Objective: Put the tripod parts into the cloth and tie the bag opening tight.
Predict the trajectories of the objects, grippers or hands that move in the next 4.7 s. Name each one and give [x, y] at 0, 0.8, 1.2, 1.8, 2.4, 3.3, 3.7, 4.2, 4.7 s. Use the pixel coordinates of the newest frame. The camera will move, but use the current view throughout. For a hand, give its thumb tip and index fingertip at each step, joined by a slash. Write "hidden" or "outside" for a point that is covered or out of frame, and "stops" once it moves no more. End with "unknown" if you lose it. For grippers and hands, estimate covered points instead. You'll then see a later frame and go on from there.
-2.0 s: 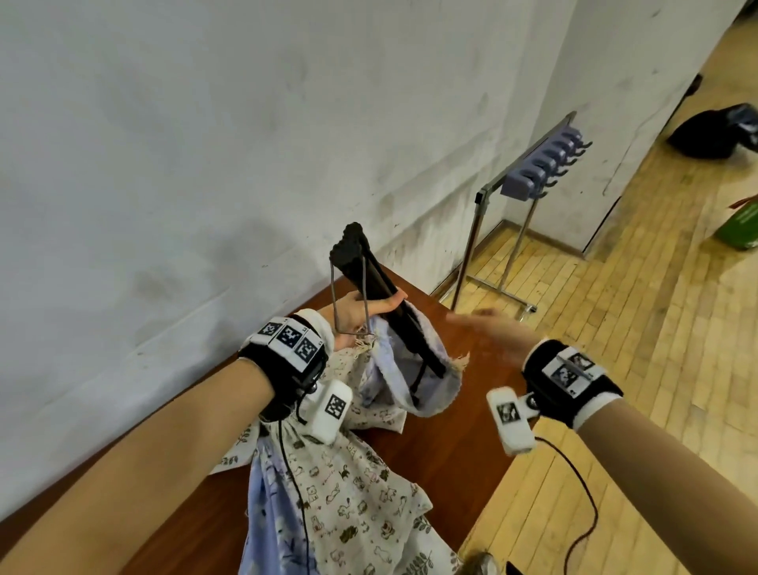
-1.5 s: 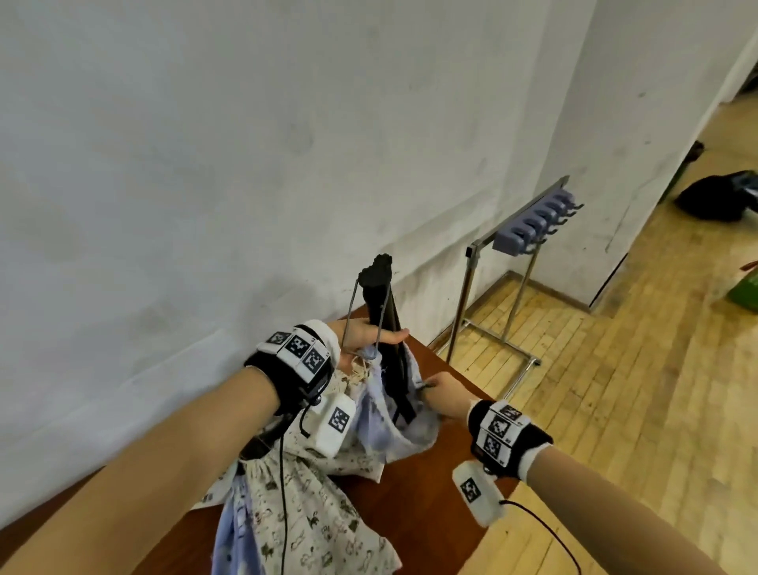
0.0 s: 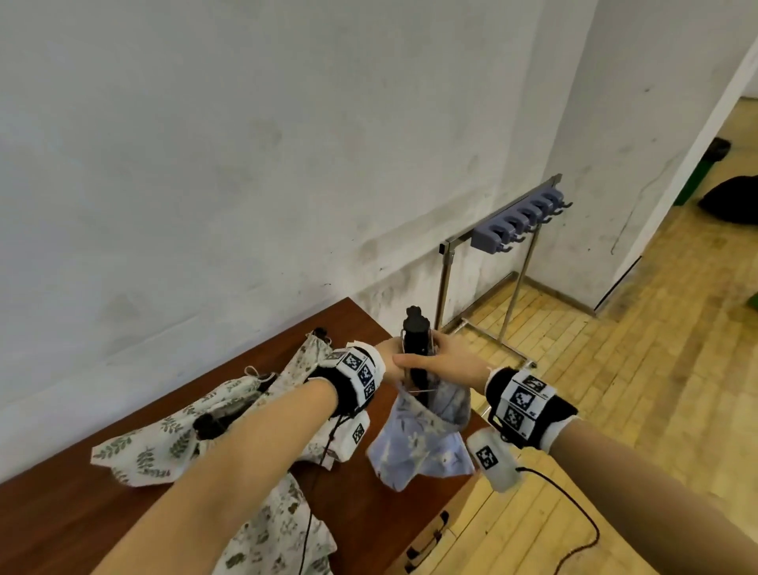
black folded tripod part: [417, 353] [430, 373] [425, 362] [409, 378] [407, 372] [412, 364] [422, 358] [420, 351] [402, 345]
lavender floral drawstring bag: [420, 436] [418, 428] [420, 431] [417, 441] [419, 431] [410, 414] [415, 406] [413, 400] [402, 404]
left hand: [415, 375]/[416, 367] [366, 382]/[366, 360] [395, 344]/[401, 332] [420, 346]/[418, 339] [430, 350]/[408, 345] [430, 347]/[414, 346] [445, 349]/[428, 343] [441, 344]/[424, 338] [414, 336]/[403, 321]
right hand: [395, 360]/[405, 341] [412, 380]/[424, 361] [407, 385]/[423, 378] [419, 387]/[413, 349] [444, 349]/[446, 354] [437, 337]/[432, 339] [445, 306]/[457, 307] [431, 262]/[435, 284] [417, 345]/[417, 298]

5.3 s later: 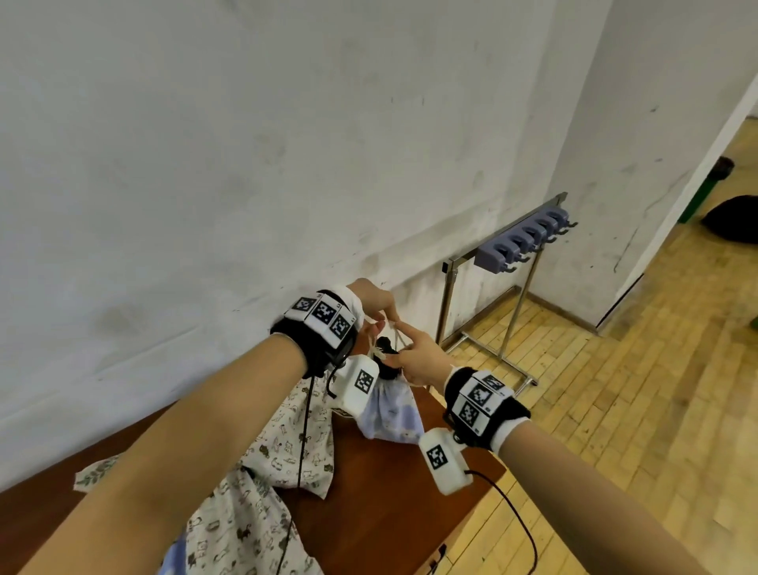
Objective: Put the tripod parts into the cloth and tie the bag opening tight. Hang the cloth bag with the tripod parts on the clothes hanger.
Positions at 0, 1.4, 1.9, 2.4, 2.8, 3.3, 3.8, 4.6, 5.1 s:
black folded tripod part: [386, 356] [428, 382] [424, 375] [442, 378] [495, 359] [563, 341] [541, 311] [505, 291] [498, 293]
lavender floral drawstring bag: [391, 410] [405, 435] [410, 430] [416, 419] [457, 433] [548, 421] [524, 372] [502, 334] [496, 335]
left hand: [390, 324]/[387, 322] [383, 333]/[393, 318] [412, 380]/[405, 382] [440, 377]/[423, 369] [492, 337]/[504, 320] [555, 324]/[566, 306] [539, 293]/[540, 279] [502, 280]/[493, 269] [501, 284]/[492, 275]
right hand: [384, 356]/[393, 316] [408, 346]/[402, 319] [416, 344]/[410, 316] [436, 338]/[425, 319] [490, 317]/[485, 314] [579, 323]/[577, 323] [555, 292]/[552, 292] [516, 271]/[521, 272] [506, 268]/[502, 275]

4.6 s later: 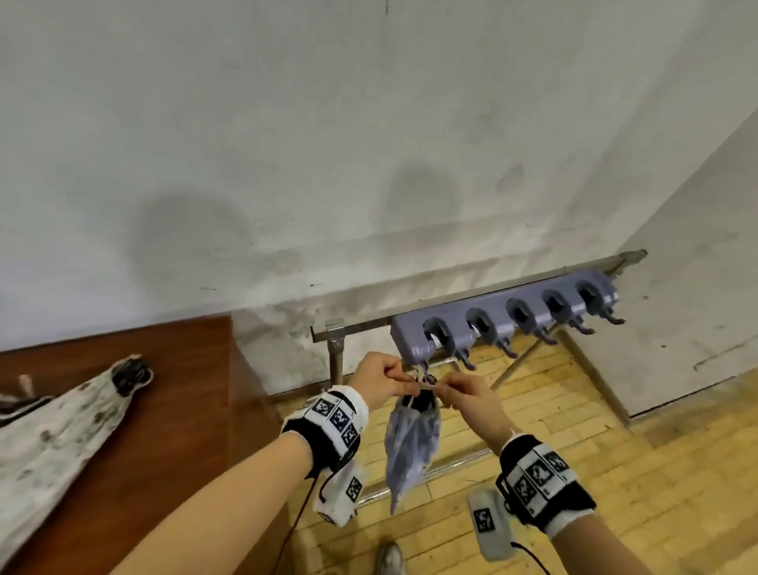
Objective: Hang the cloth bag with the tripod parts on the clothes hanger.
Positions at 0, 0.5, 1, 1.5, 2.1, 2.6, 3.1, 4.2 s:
black folded tripod part: [419, 401] [417, 393] [418, 381] [418, 381] [418, 381] [418, 381] [418, 381] hidden
cream animal-print drawstring bag: [53, 448] [53, 448] [53, 448] [53, 448] [53, 448] [32, 472] outside outside
left hand: [412, 390]/[389, 375] [416, 389]/[392, 378] [331, 367]/[329, 356] [75, 404]/[69, 402] [58, 370]/[74, 375] [123, 359]/[120, 370] [89, 354]/[81, 350] outside/[13, 308]
right hand: [438, 388]/[437, 400] [433, 371]/[425, 375] [407, 327]/[403, 324] [159, 375]/[153, 370] [122, 378]/[134, 379] [134, 379]/[131, 376] [113, 353]/[102, 352] outside

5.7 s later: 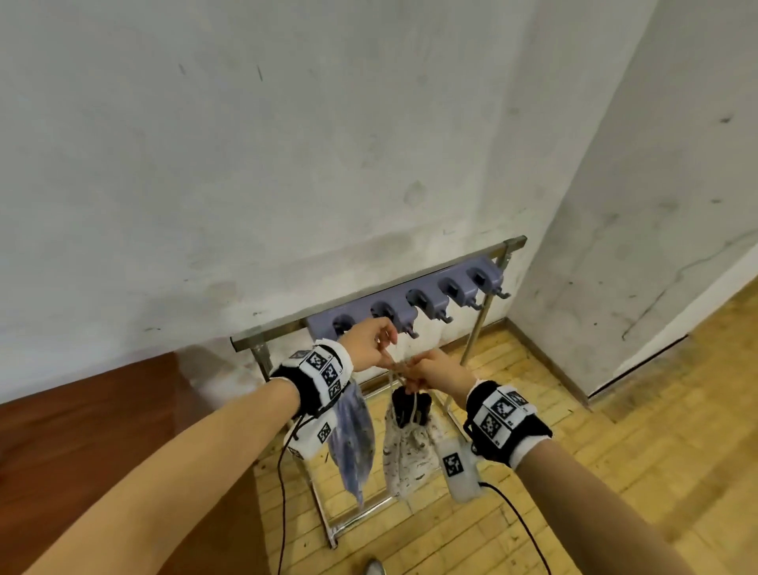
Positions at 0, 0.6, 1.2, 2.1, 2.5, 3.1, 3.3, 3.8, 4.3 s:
cream animal-print drawstring bag: [411, 448] [392, 418] [398, 400] [382, 421] [383, 387] stops
left hand: [387, 365]/[395, 345] [379, 362]/[381, 362] [381, 354]/[380, 365] [366, 349]/[368, 358] [291, 335]/[301, 329] outside outside outside outside
right hand: [405, 374]/[407, 380] [393, 370]/[379, 358] [396, 357]/[388, 346] [379, 350]/[380, 358] [316, 299]/[325, 293] [45, 441]/[49, 422] outside outside outside

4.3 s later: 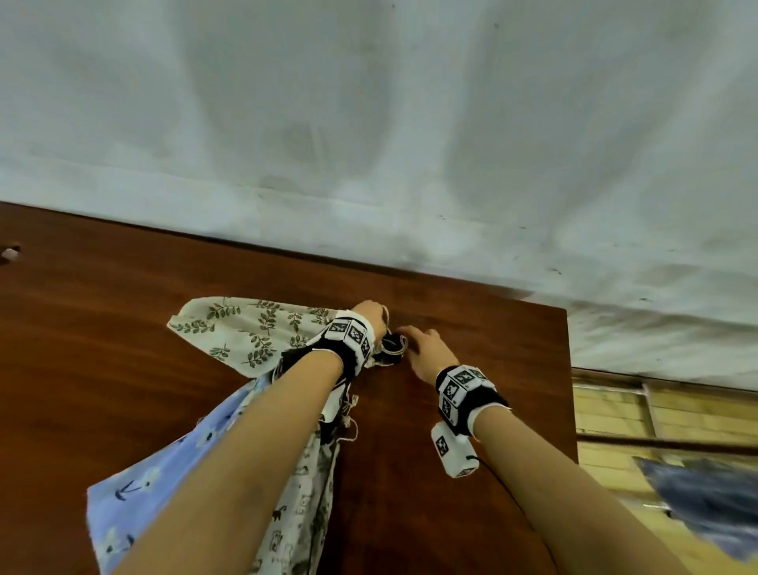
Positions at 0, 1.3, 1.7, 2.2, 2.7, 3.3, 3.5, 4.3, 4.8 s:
cream leaf-print drawstring bag: [261, 332] [401, 340] [699, 526] outside outside outside outside outside outside
left hand: [380, 326]/[378, 332] [497, 287]/[505, 284] outside outside outside outside outside outside outside
right hand: [409, 347]/[397, 329] [479, 298]/[474, 284] outside outside outside outside outside outside outside

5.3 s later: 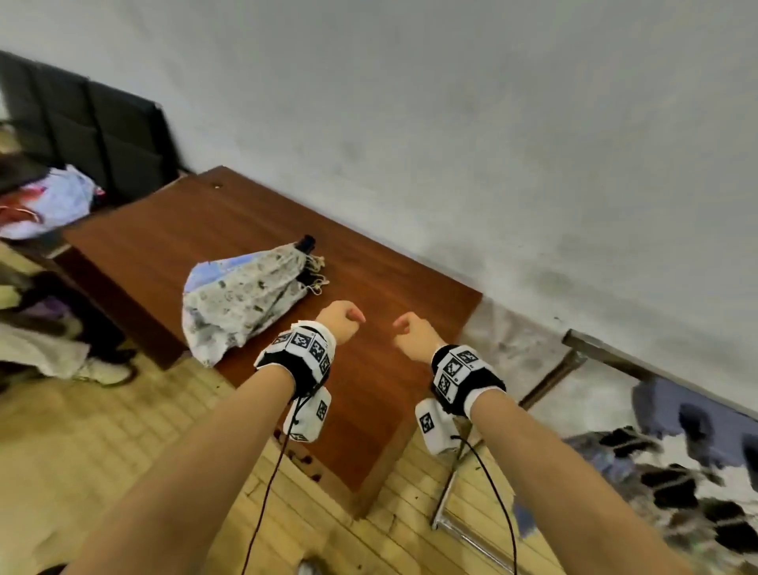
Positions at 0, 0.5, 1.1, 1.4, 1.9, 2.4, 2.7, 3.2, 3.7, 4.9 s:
cream animal-print drawstring bag: [243, 296] [243, 296] [261, 304] [259, 311] [254, 300] [262, 228] [265, 193] [281, 239] [323, 420] outside
left hand: [355, 324]/[365, 323] [261, 277]/[273, 279] [277, 238]/[280, 244] [293, 246]/[285, 246] [289, 227]/[299, 225] [309, 174]/[309, 170] [303, 152]/[321, 144] [349, 178]/[370, 176] [419, 394]/[437, 413] outside
right hand: [394, 340]/[393, 328] [320, 291]/[321, 284] [304, 252]/[309, 252] [301, 260]/[311, 264] [308, 250]/[307, 239] [309, 185]/[303, 174] [315, 162]/[313, 150] [344, 208]/[362, 178] [433, 401]/[444, 347] outside

